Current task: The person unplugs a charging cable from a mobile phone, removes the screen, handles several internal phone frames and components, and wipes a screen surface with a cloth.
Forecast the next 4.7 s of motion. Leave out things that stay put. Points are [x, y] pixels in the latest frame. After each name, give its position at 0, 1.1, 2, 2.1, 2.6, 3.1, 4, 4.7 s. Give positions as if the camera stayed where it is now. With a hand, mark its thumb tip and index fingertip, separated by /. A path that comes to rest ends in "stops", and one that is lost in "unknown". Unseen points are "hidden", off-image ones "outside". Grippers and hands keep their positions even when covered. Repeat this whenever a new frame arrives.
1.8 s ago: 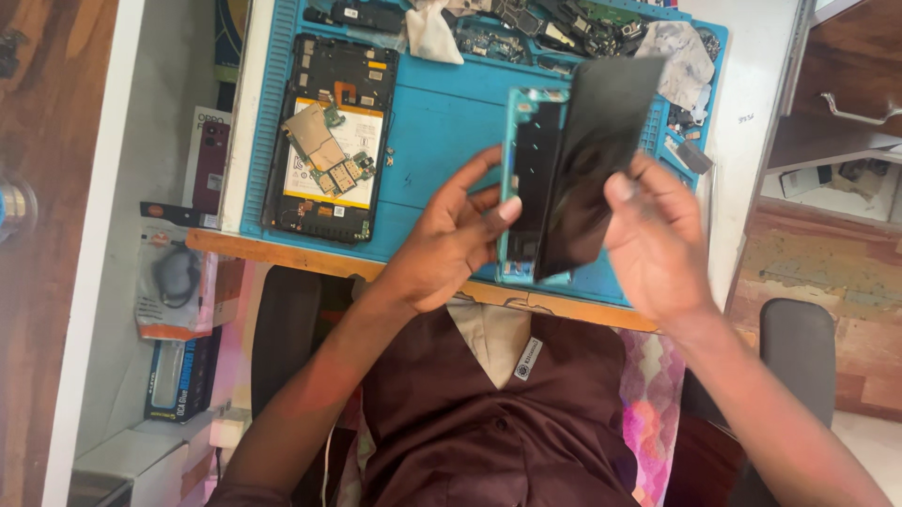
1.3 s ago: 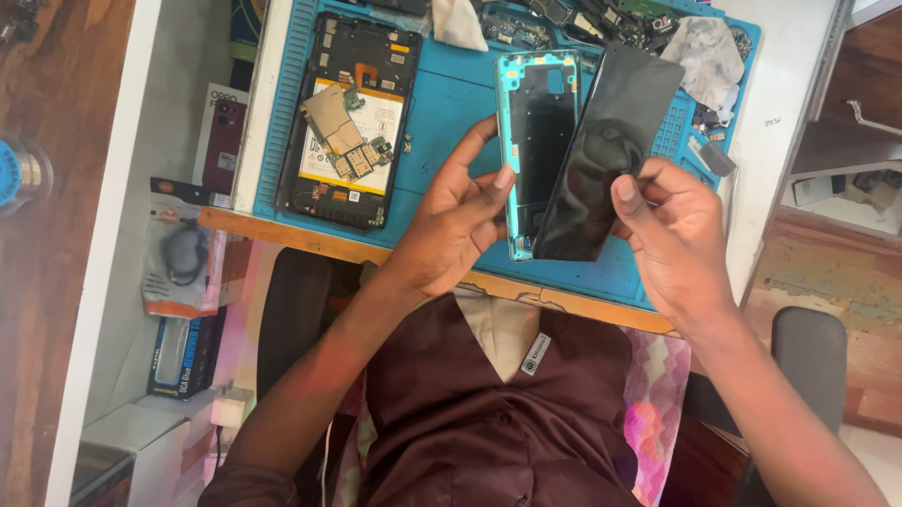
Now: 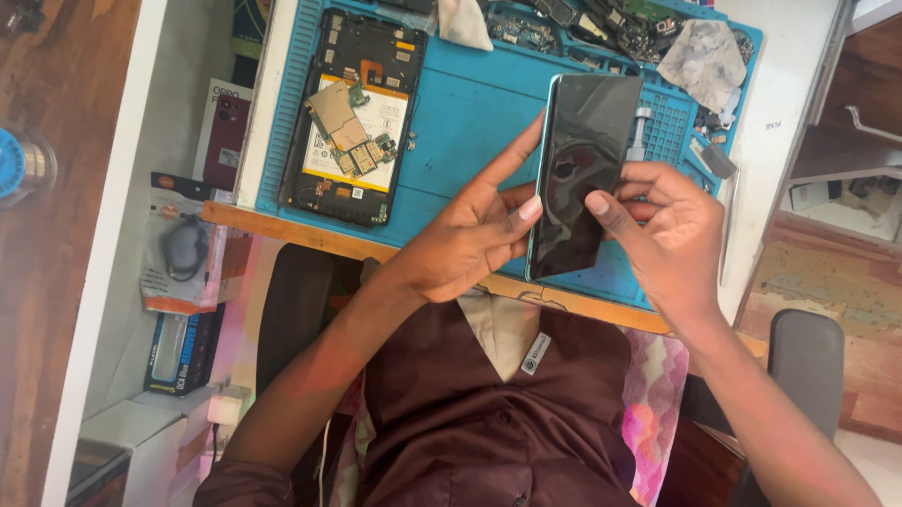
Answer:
teal phone frame: [543, 176] [577, 185] [563, 210] [562, 208] [558, 211] [559, 209] [509, 162] [526, 177]
left hand: [539, 207]/[547, 122] [525, 192]/[530, 126] [533, 261]/[559, 153] [517, 258]/[551, 149] [530, 245]/[545, 129] [530, 247]/[544, 133] [450, 136]/[522, 112] [479, 160]/[497, 102]
right hand: [594, 201]/[604, 179] [638, 190]/[637, 157] [589, 242]/[593, 203] [625, 217]/[635, 187] [613, 231]/[640, 169] [605, 237]/[637, 170] [549, 245]/[590, 146] [513, 287]/[524, 254]

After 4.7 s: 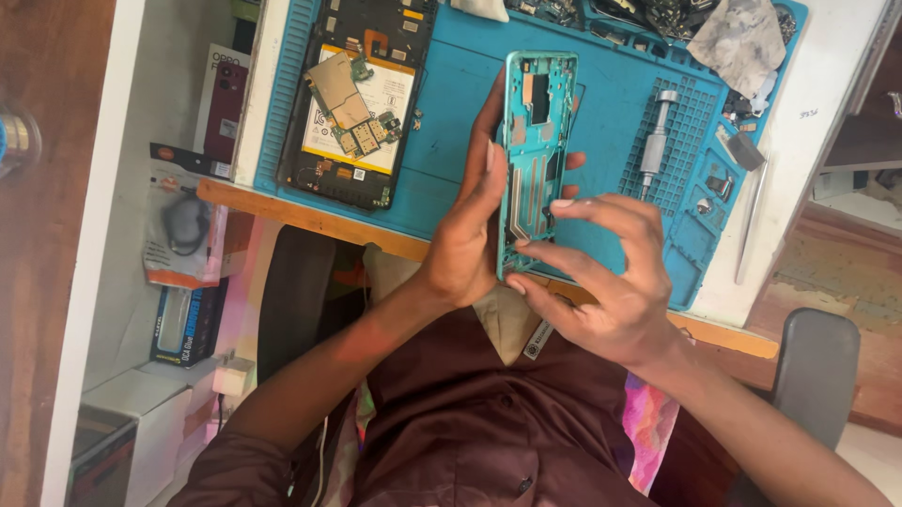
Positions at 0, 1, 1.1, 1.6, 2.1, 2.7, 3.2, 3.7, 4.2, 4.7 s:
teal phone frame: [537, 166] [517, 154] [515, 155] [511, 149] [517, 159] [517, 160] [525, 158] [528, 161] [527, 161] [521, 160]
left hand: [487, 147]/[510, 82] [451, 112]/[534, 93] [451, 112]/[534, 93] [450, 117]/[528, 93] [451, 119]/[542, 97] [454, 122]/[542, 100] [458, 125]/[541, 110] [455, 121]/[555, 105] [456, 123]/[550, 114] [460, 124]/[547, 102]
right hand: [517, 282]/[531, 249] [794, 180]/[808, 180] [795, 184]/[809, 184] [810, 176]/[824, 177] [790, 124]/[804, 134] [528, 290]/[525, 261] [538, 282]/[515, 271] [540, 284]/[515, 273] [533, 290]/[522, 270] [536, 282]/[551, 260]

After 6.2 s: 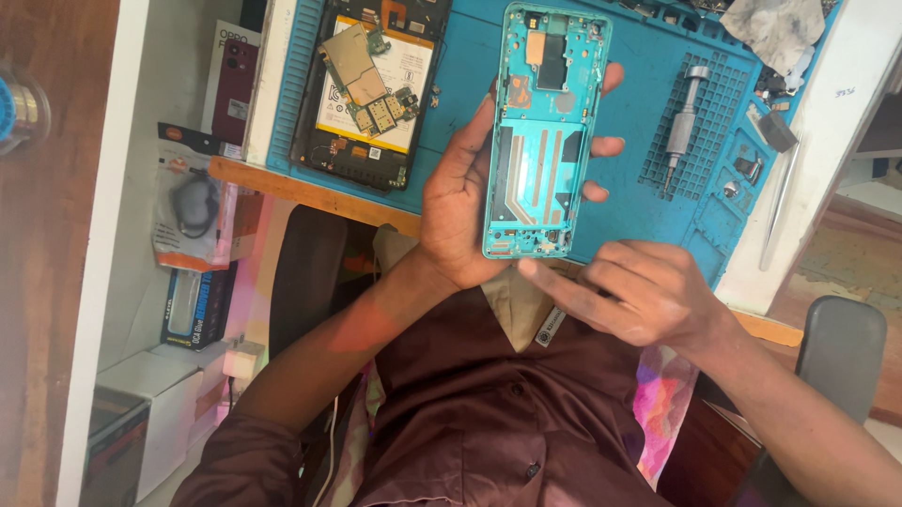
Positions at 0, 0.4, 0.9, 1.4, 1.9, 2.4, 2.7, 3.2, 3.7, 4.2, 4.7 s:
teal phone frame: [547, 132] [542, 132] [594, 167] [614, 165] [642, 150] [649, 134] [651, 133] [654, 138] [660, 139] stops
black phone screen with copper back: hidden hidden hidden [593, 155] [555, 132] [561, 130] stops
left hand: [481, 95]/[574, 72] [481, 104]/[558, 65] [598, 228]/[560, 50] [589, 210]/[570, 70] [519, 166]/[533, 42] [534, 191]/[523, 40] [538, 198]/[523, 40] [513, 188]/[526, 40] [499, 190]/[528, 43] [513, 115]/[542, 56] [515, 115]/[557, 62]
right hand: [562, 273]/[527, 263] [571, 271]/[576, 254] [570, 302]/[616, 203] [585, 254]/[627, 133] [657, 213]/[656, 129] [679, 179]/[656, 126] [709, 160]/[670, 121] [712, 169]/[679, 127] [714, 171]/[681, 131] [698, 196]/[669, 144] [703, 198]/[678, 132]

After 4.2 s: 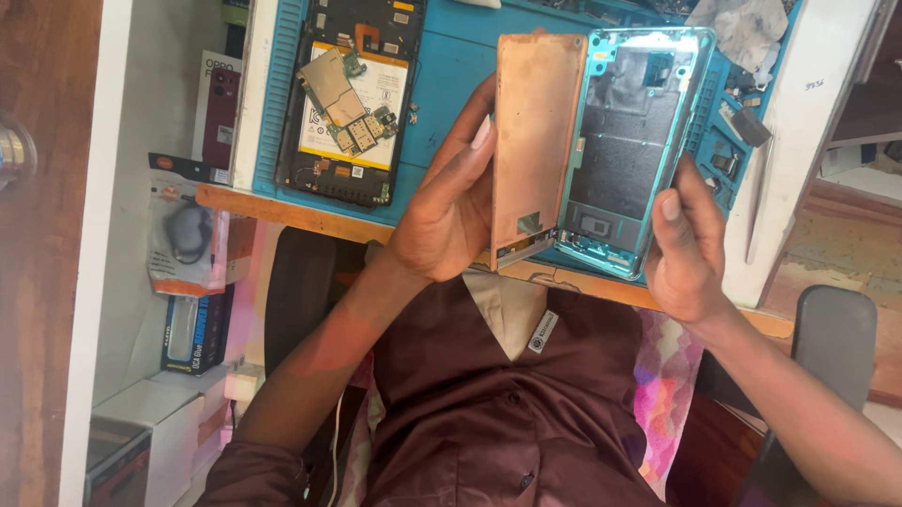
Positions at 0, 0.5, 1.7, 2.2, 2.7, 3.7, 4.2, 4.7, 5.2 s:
teal phone frame: [631, 149] [636, 150] [601, 146] [518, 179] [488, 178] [540, 173] [546, 173] [551, 148] [545, 171]
black phone screen with copper back: [534, 145] [536, 146] [598, 152] hidden hidden hidden hidden hidden hidden
left hand: [484, 130]/[512, 71] [487, 130]/[527, 77] [572, 192]/[538, 76] [494, 131]/[514, 77] [411, 101]/[537, 77] [534, 254]/[502, 70] [535, 271]/[502, 84] [522, 226]/[525, 119] [501, 191]/[537, 142]
right hand: [671, 198]/[642, 148] [676, 200]/[650, 136] [573, 230]/[585, 139] [576, 304]/[533, 205] [570, 246]/[571, 168] [612, 210]/[628, 179] [614, 206]/[654, 149] [662, 198]/[648, 153] [624, 233]/[601, 210]

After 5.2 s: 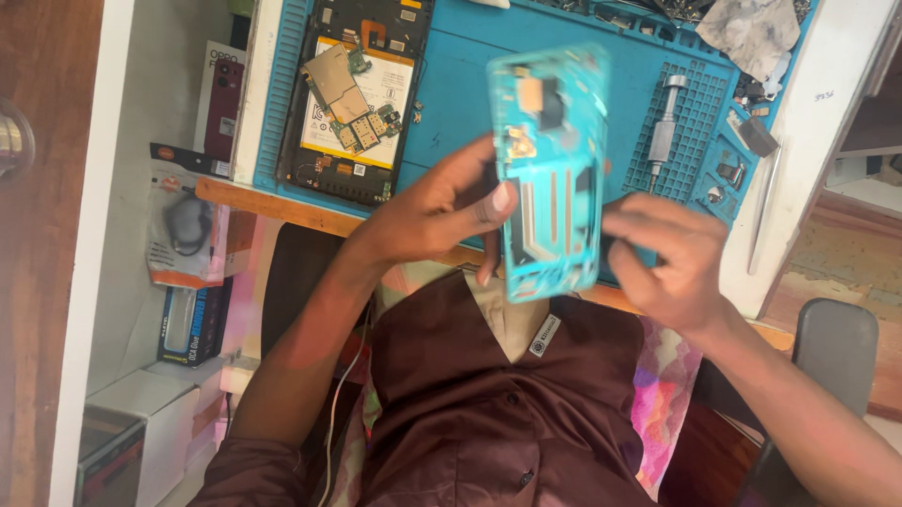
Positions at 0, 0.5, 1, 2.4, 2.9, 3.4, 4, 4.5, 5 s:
teal phone frame: [550, 175] [550, 186] [536, 179] [507, 153] [556, 154] [573, 159] [619, 151] [620, 153] [582, 169]
black phone screen with copper back: hidden hidden hidden hidden hidden hidden [537, 146] [552, 141] [581, 173]
left hand: [505, 194]/[543, 145] [466, 131]/[581, 148] [464, 112]/[572, 140] [443, 101]/[539, 94] [555, 207]/[524, 67] [564, 220]/[550, 90] [507, 163]/[541, 113] [540, 168]/[555, 105] [545, 163]/[531, 102]
right hand: [627, 239]/[605, 215] [624, 233]/[607, 220] [630, 197]/[633, 154] [585, 225]/[613, 166] [556, 281]/[600, 158] [573, 260]/[621, 133] [644, 216]/[618, 146] [636, 208]/[620, 151] [599, 211]/[581, 166]

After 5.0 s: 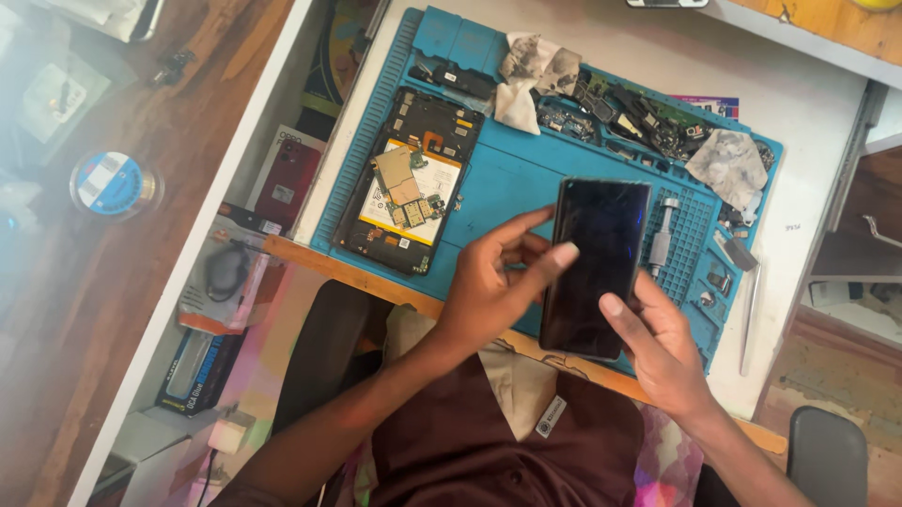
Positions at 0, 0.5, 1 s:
teal phone frame: [596, 265] [563, 211] [591, 235]
black phone screen with copper back: [595, 268] [562, 211] [583, 243]
left hand: [568, 257]/[557, 209] [518, 221]/[506, 207] [540, 247]/[533, 204]
right hand: [609, 301]/[594, 262] [644, 292]/[626, 249] [614, 310]/[608, 291]

